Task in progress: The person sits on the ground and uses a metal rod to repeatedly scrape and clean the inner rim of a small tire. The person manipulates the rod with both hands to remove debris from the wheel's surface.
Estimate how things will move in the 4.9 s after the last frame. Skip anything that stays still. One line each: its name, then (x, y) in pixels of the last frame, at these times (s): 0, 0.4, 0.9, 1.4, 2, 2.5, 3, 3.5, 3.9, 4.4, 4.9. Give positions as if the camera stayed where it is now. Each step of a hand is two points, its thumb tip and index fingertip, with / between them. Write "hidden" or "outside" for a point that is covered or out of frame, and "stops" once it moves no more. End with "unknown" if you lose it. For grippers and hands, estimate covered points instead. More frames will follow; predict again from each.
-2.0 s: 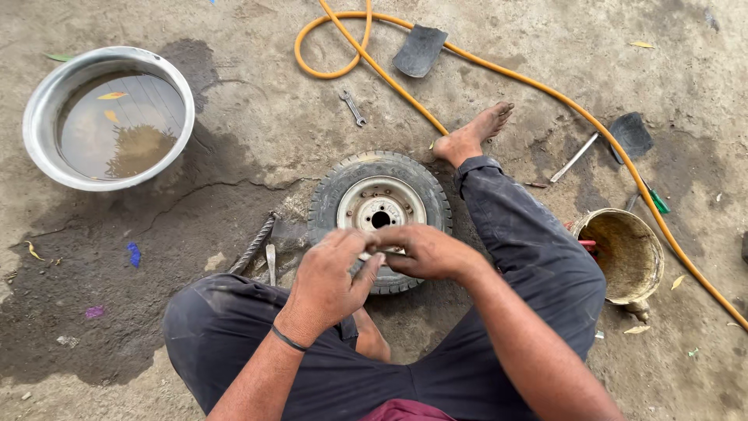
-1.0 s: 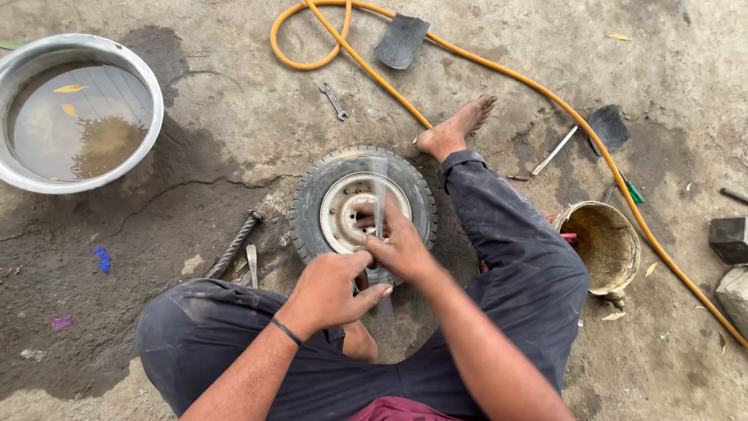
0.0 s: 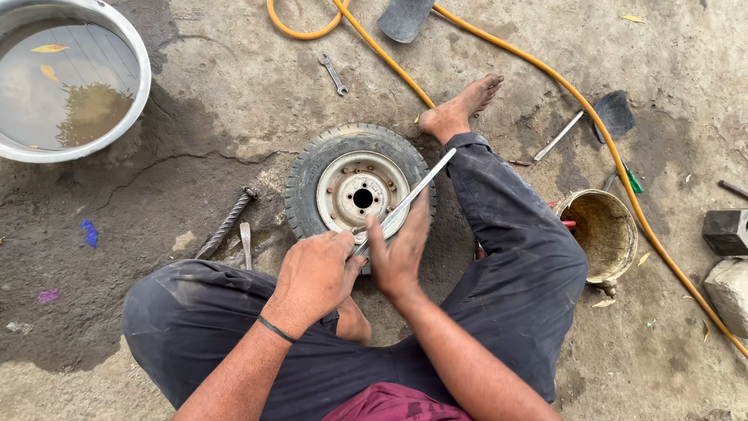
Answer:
metal T-handle socket wrench: (368, 241) (375, 240) (403, 234) (398, 216) (403, 256) (433, 241) (414, 252) (394, 208) (413, 242) (409, 240) (419, 228)
left hand: (363, 258)/(346, 252) (400, 230)/(385, 213) (408, 242)/(402, 235) (413, 225)/(402, 226) (411, 238)/(410, 230) (422, 246)/(419, 238) (416, 242)/(410, 237) (396, 225)/(391, 222) (409, 244)/(399, 237) (378, 246)/(392, 237) (353, 220)/(362, 213)
right hand: (376, 210)/(422, 178) (389, 249)/(383, 230) (320, 164)/(326, 139) (351, 310)/(358, 296) (310, 311)/(311, 284) (403, 221)/(415, 213) (424, 216)/(444, 225) (454, 248)/(464, 264) (426, 251)/(450, 261) (400, 249)/(409, 241) (410, 239)/(414, 230)

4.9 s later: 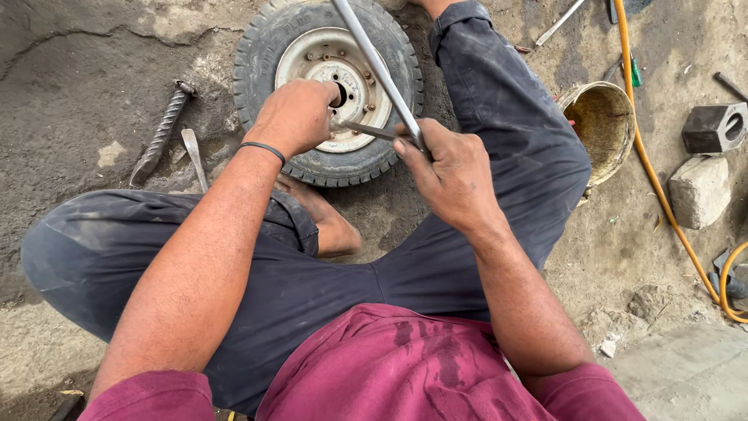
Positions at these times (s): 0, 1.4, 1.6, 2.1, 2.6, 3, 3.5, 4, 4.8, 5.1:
metal T-handle socket wrench: (407, 129) (299, 130) (299, 126) (322, 117) (306, 101) (304, 89) (317, 133) (357, 130) (319, 117) (324, 93)
left hand: (320, 116)/(331, 108) (300, 128)/(261, 131) (291, 141)/(260, 138) (271, 77)/(252, 37) (315, 78)/(285, 52) (301, 112)/(289, 109) (345, 128)/(319, 113) (377, 161)/(349, 70) (315, 98)/(289, 94) (320, 125)/(306, 134)
right hand: (394, 143)/(399, 132) (347, 27)/(375, 31) (372, 42)/(409, 21) (282, 82)/(294, 75) (347, 155)/(329, 99) (383, 54)/(422, 1) (338, 141)/(324, 120) outside (329, 124)/(332, 99) (359, 32)/outside

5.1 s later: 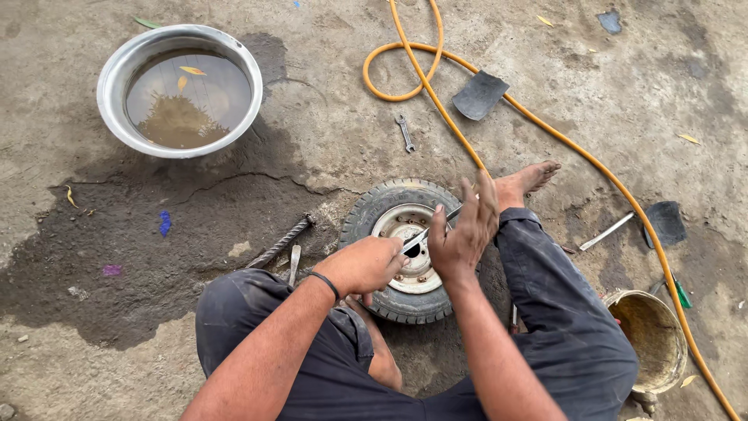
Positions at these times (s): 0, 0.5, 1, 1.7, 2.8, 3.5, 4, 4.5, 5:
metal T-handle socket wrench: (409, 244) (402, 263) (414, 250) (418, 242) (415, 264) (428, 257) (413, 248) (427, 240) (421, 247)
left hand: (403, 264)/(390, 268) (415, 249)/(410, 234) (411, 260)/(401, 263) (416, 243)/(421, 220) (425, 275)/(417, 265) (443, 291)/(442, 259) (442, 240)/(421, 248) (438, 253)/(434, 259) (443, 246)/(428, 253)
right hand: (439, 214)/(463, 189) (413, 281)/(404, 269) (455, 193)/(474, 179) (402, 265)/(411, 213) (403, 274)/(405, 252) (405, 173)/(413, 173) (302, 304)/(332, 306) (402, 214)/(415, 203) (457, 257)/(480, 271)

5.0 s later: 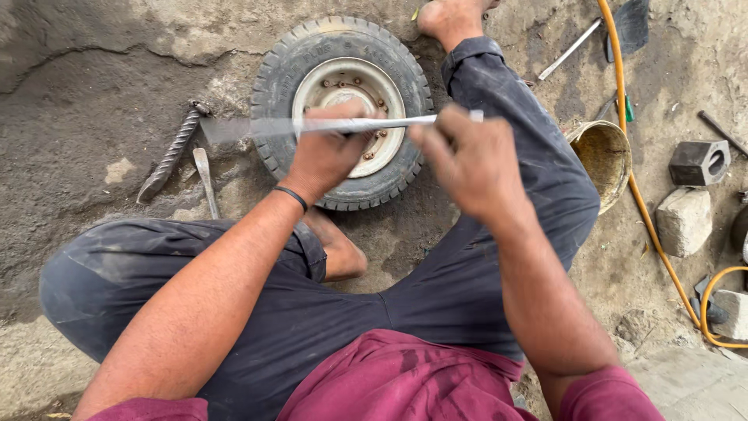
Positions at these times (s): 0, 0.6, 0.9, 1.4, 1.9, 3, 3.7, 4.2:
metal T-handle socket wrench: (348, 125) (391, 122) (393, 137) (397, 155) (383, 128) (363, 95) (364, 64) (334, 52)
left hand: (380, 118)/(360, 130) (391, 160)/(394, 139) (381, 151)/(379, 143) (318, 131)/(320, 121) (314, 125)/(331, 105) (369, 56)/(343, 43) (352, 43)/(309, 59) (312, 74)/(302, 73)
right hand: (398, 138)/(429, 152) (361, 149)/(378, 143) (391, 197)/(418, 204) (394, 175)/(396, 161) (375, 140)/(381, 130) (367, 109)/(375, 82) (379, 58)/(401, 58) (411, 7)/outside

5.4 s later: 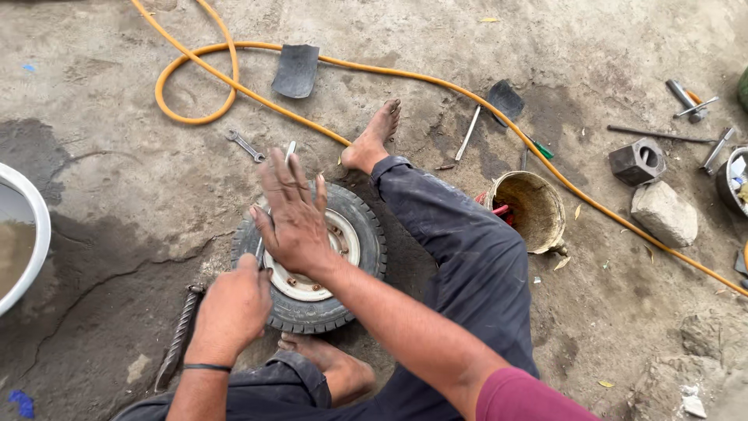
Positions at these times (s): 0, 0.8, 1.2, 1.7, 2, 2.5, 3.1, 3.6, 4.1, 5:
metal T-handle socket wrench: (262, 248) (262, 239) (275, 228) (300, 240) (299, 225) (256, 239) (278, 214) (264, 228) (288, 222) (279, 228)
left hand: (267, 269)/(253, 272) (258, 250)/(239, 265) (283, 261)/(269, 257) (327, 256)/(298, 216) (329, 225)/(312, 211) (289, 218)/(290, 237) (313, 236)/(300, 209) (296, 209)/(296, 223) (306, 219)/(295, 213) (312, 220)/(312, 230)
right hand: (255, 214)/(268, 172) (273, 194)/(268, 182) (269, 239)/(254, 200) (252, 190)/(255, 138) (219, 274)/(158, 193) (310, 221)/(327, 171) (265, 245)/(230, 229) (296, 251)/(326, 243) (244, 287)/(251, 260) (307, 298)/(332, 286)

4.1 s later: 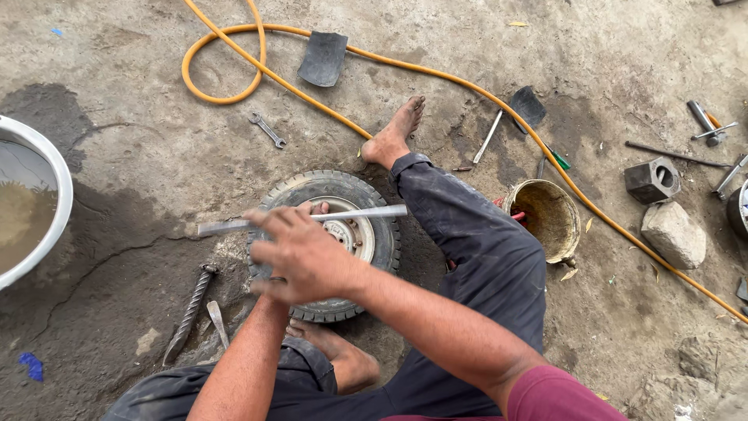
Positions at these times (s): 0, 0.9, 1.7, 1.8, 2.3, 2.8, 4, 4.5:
metal T-handle socket wrench: (306, 219) (295, 223) (344, 246) (353, 281) (362, 250) (351, 256) (296, 197) (313, 216)
left hand: (323, 216)/(311, 210) (328, 218)/(327, 227) (350, 256)/(345, 252) (349, 267)/(348, 259) (271, 222)/(274, 222) (322, 258)/(319, 232) (295, 182)/(278, 194) (315, 246)/(309, 235)
right hand: (262, 280)/(271, 253) (323, 295)/(347, 285) (353, 281)/(369, 263) (355, 283)/(353, 259) (366, 262)/(362, 258) (350, 269)/(349, 266) (310, 194)/(310, 184) (297, 203)/(312, 141)

